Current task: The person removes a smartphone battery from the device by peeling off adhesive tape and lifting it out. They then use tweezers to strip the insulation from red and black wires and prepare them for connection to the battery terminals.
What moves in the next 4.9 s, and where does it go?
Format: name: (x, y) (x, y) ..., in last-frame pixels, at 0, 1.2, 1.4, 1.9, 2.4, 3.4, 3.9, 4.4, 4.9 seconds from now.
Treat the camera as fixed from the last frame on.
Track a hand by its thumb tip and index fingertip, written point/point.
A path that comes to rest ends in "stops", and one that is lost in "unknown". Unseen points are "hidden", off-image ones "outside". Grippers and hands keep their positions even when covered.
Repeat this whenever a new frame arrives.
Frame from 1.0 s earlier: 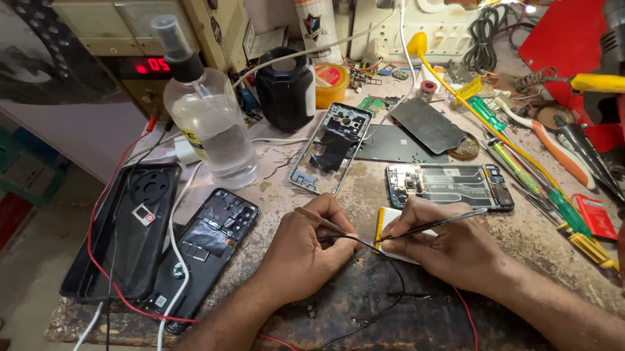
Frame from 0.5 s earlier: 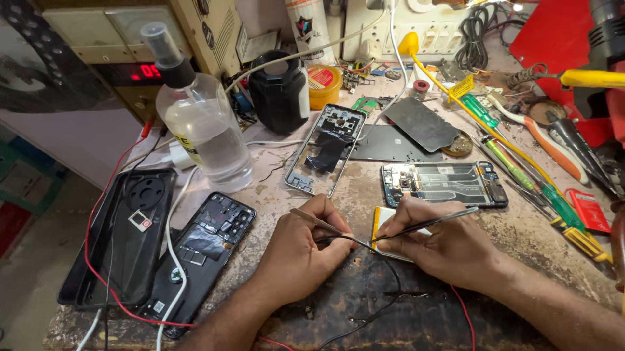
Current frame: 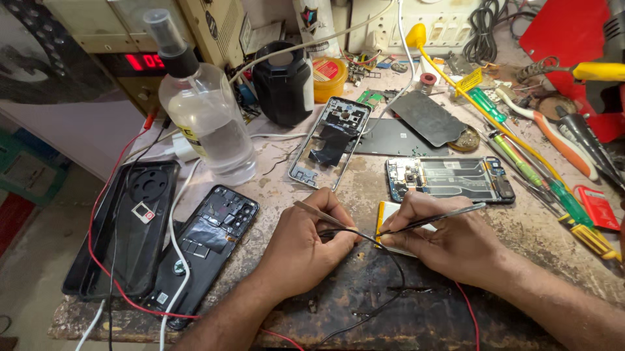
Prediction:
black tweezers: (434, 218) (426, 214) (430, 211) (430, 210) (434, 213) (433, 217) (432, 216) (425, 214) (422, 209)
black wire: (401, 277) (396, 257) (396, 252) (394, 252) (403, 272) (404, 277) (404, 278) (401, 269) (394, 255)
red wire: (471, 312) hidden hidden hidden (469, 305) (472, 313) (472, 315) (463, 294) hidden

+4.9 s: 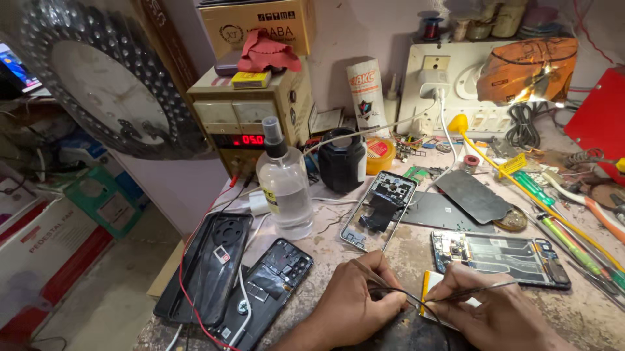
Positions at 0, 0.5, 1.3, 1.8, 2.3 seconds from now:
silver metal tweezers: (376, 279) (378, 281) (373, 279) (406, 233) (436, 244)
black tweezers: (472, 292) (473, 295) (472, 301) (527, 251) (551, 235)
black wire: (442, 330) (440, 323) (440, 345) (448, 329) (485, 320)
left hand: (401, 301)/(389, 294) (403, 302)/(391, 295) (403, 301)/(392, 292) (438, 242)/(436, 244) (451, 258)/(445, 231)
right hand: (438, 312)/(437, 300) (439, 313)/(439, 303) (432, 311)/(439, 303) (465, 270)/(475, 253) (494, 252)/(487, 239)

